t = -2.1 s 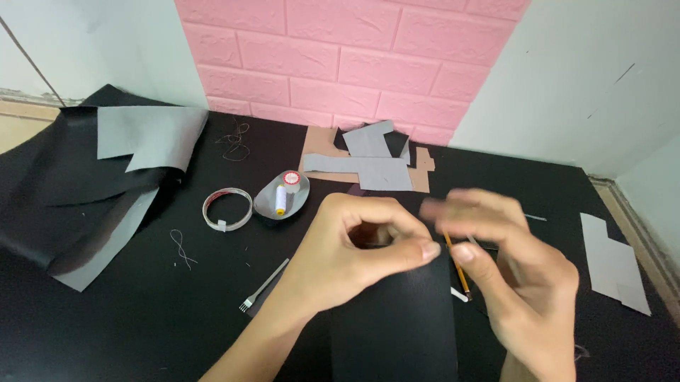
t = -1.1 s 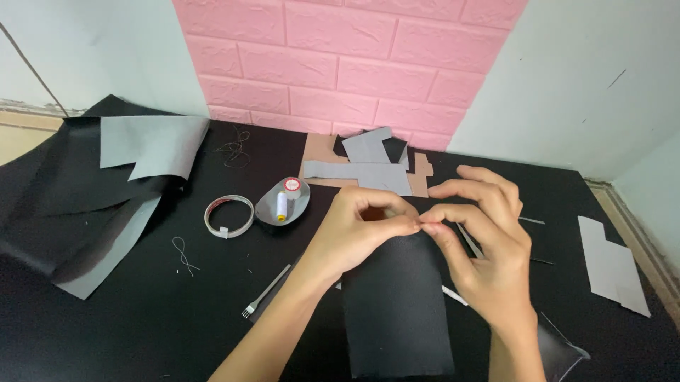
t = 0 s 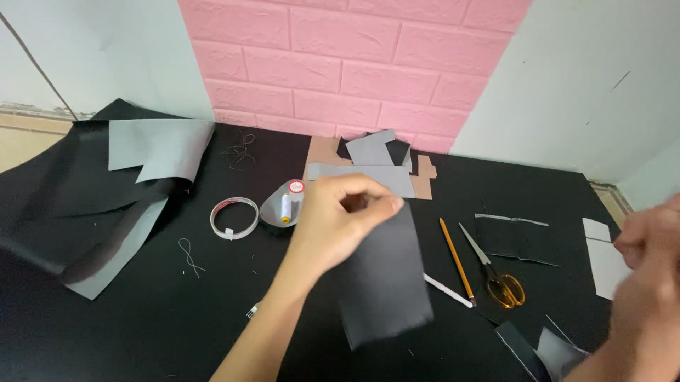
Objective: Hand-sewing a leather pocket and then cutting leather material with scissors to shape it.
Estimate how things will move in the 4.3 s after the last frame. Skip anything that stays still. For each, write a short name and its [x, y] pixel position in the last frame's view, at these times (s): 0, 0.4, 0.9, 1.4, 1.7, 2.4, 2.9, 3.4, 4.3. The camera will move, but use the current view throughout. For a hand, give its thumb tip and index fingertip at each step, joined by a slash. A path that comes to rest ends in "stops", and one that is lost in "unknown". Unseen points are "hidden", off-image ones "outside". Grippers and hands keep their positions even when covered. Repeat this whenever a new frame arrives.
black stitched leather pocket: [380, 271] [394, 308] [385, 298] [380, 293] [401, 311] [401, 321] [403, 324] [414, 327] [417, 331]
sewing needle with thread: hidden hidden hidden hidden [437, 245] [447, 260] [449, 264] [453, 274] [458, 279]
left hand: [399, 204]/[397, 211] [430, 242]/[421, 235] [414, 231]/[407, 236] [398, 216]/[391, 228] [420, 234]/[411, 244] [430, 249]/[435, 257] [432, 255]/[439, 266] [438, 264]/[439, 274] [443, 267]/[445, 278]
right hand: [657, 213]/[628, 243] [479, 247]/[467, 245] [649, 248]/[624, 243] unknown

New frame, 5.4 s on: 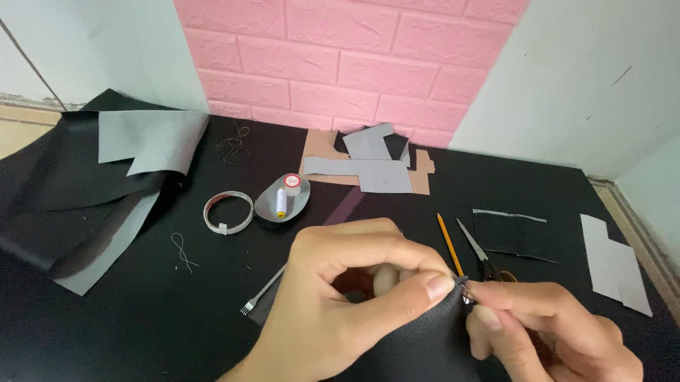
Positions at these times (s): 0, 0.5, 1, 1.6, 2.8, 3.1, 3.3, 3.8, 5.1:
black stitched leather pocket: [423, 346] [423, 350] [413, 342] [424, 337] [408, 318] [418, 347] [416, 344] [421, 346] [409, 318]
sewing needle with thread: [465, 290] [470, 294] [468, 283] [463, 255] [449, 245] [460, 277] [463, 264] [468, 276] [456, 243]
left hand: [446, 280]/[451, 289] [452, 283]/[458, 292] [450, 271]/[457, 277] [449, 259]/[450, 274] [438, 249]/[438, 259] [448, 275]/[448, 283] [443, 269]/[446, 281] [451, 271]/[453, 282] [445, 245]/[445, 256]
right hand: [486, 303]/[473, 282] [483, 307]/[481, 293] [504, 300]/[498, 271] [460, 268]/[476, 273] [491, 268]/[485, 265] [481, 248]/[478, 255] [486, 240]/[485, 251] [485, 264]/[481, 268] [463, 292]/[464, 293]

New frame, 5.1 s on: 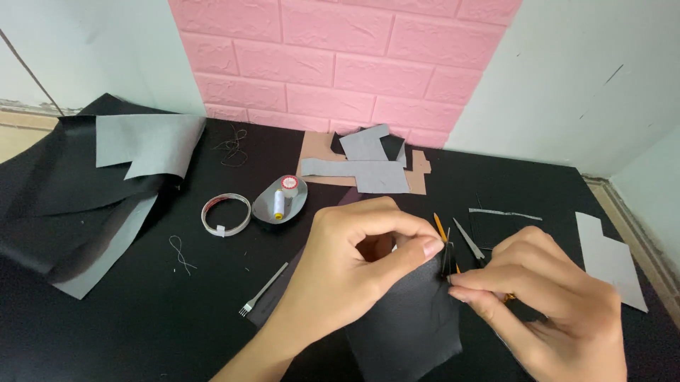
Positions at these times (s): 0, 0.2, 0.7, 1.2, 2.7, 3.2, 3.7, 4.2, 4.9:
black stitched leather pocket: [402, 313] [398, 315] [414, 344] [392, 314] [378, 293] [390, 294] [390, 292] [380, 280] [375, 288]
sewing needle with thread: [447, 240] [448, 244] [466, 280] [444, 237] [427, 212] [437, 225] [433, 221] [422, 213] [539, 163]
left hand: [436, 242]/[436, 252] [438, 247]/[440, 256] [453, 281]/[458, 289] [428, 245]/[432, 254] [414, 215]/[418, 223] [431, 226]/[431, 235] [423, 222]/[421, 232] [418, 217]/[411, 227] [410, 240]/[413, 250]
right hand: [455, 288]/[456, 289] [463, 284]/[465, 291] [478, 237]/[477, 247] [489, 255]/[486, 264] [412, 244]/[413, 256] [448, 224]/[447, 235] [445, 223]/[440, 231] [432, 217]/[426, 218] [526, 180]/[522, 186]

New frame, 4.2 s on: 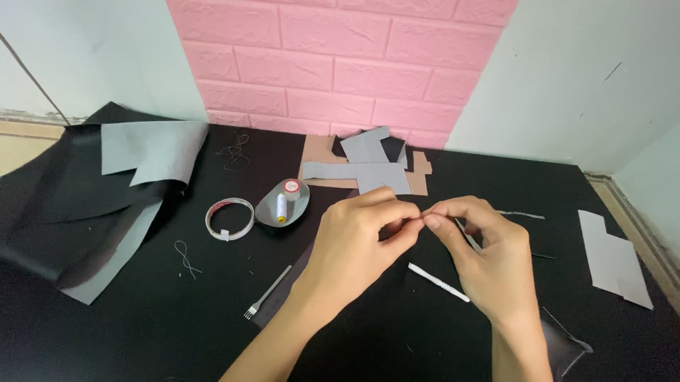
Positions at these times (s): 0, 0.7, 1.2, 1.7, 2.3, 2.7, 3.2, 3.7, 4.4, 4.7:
black stitched leather pocket: [382, 281] [378, 290] [366, 325] [345, 312] [325, 296] [320, 279] [355, 275] [365, 275] [384, 306] [383, 310]
sewing needle with thread: [423, 214] [538, 163] hidden hidden hidden hidden hidden [431, 123] [422, 201] [431, 238]
left hand: [419, 219]/[412, 229] [412, 242]/[415, 252] [413, 300]/[405, 313] [397, 289]/[405, 280] [371, 252]/[377, 242] [362, 221]/[362, 232] [365, 224]/[369, 228] [353, 225]/[350, 229] [387, 274]/[397, 249] [382, 269]/[389, 257]
right hand: [433, 218]/[427, 219] [525, 180]/[521, 186] [619, 177]/[609, 181] [617, 187]/[632, 176] [643, 190]/[638, 178] [661, 235]/[643, 256] [546, 126]/[544, 136] [440, 121]/[433, 136] [430, 200]/[424, 196] [442, 221]/[436, 214]

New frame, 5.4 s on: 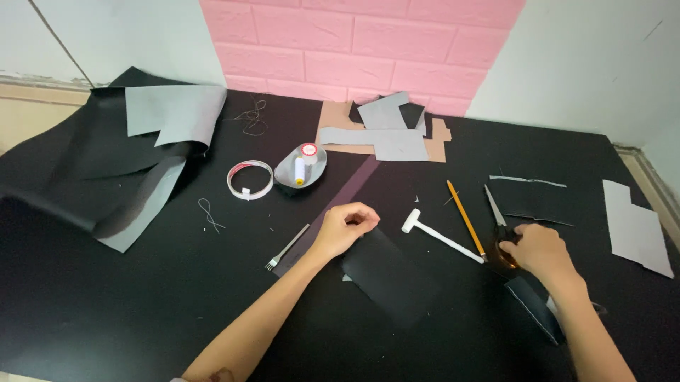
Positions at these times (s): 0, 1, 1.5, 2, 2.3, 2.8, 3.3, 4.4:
black stitched leather pocket: [390, 276] [387, 274] [386, 274] [387, 274] [389, 276] [389, 276] [393, 278] [408, 159]
orange-handled scissors: [503, 229] [431, 261] [423, 255] [425, 254] [468, 243] [524, 252] stops
left hand: [375, 222]/[378, 221] [374, 217]/[372, 204] [374, 216]/[372, 206] [375, 213]/[372, 205] [364, 200]/[371, 186] [365, 244]/[355, 240] [369, 265]/[354, 254] [392, 160]/[390, 146]
right hand: [503, 244]/[515, 228] [426, 285]/[437, 266] [421, 278]/[428, 261] [426, 276]/[433, 260] [463, 262]/[473, 248] [535, 270]/[538, 251] [420, 272]/[426, 249] [440, 148]/[453, 124]

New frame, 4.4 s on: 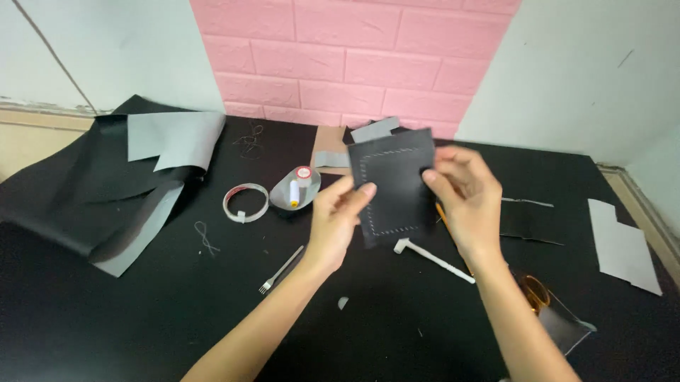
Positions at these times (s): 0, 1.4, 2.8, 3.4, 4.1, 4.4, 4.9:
black stitched leather pocket: [394, 187] [409, 210] [412, 255] [399, 243] [384, 194] [392, 192] [397, 218]
left hand: [378, 189]/[377, 174] [382, 185]/[392, 176] [387, 198]/[381, 156] [378, 225]/[372, 215] [351, 163]/[333, 142] [377, 204]/[382, 195] [387, 213]/[385, 202]
right hand: [422, 177]/[434, 154] [493, 180]/[409, 182] [415, 269]/[410, 251] [431, 247]/[430, 224] [406, 216]/[401, 206] [411, 210]/[405, 199] [408, 210]/[406, 200]

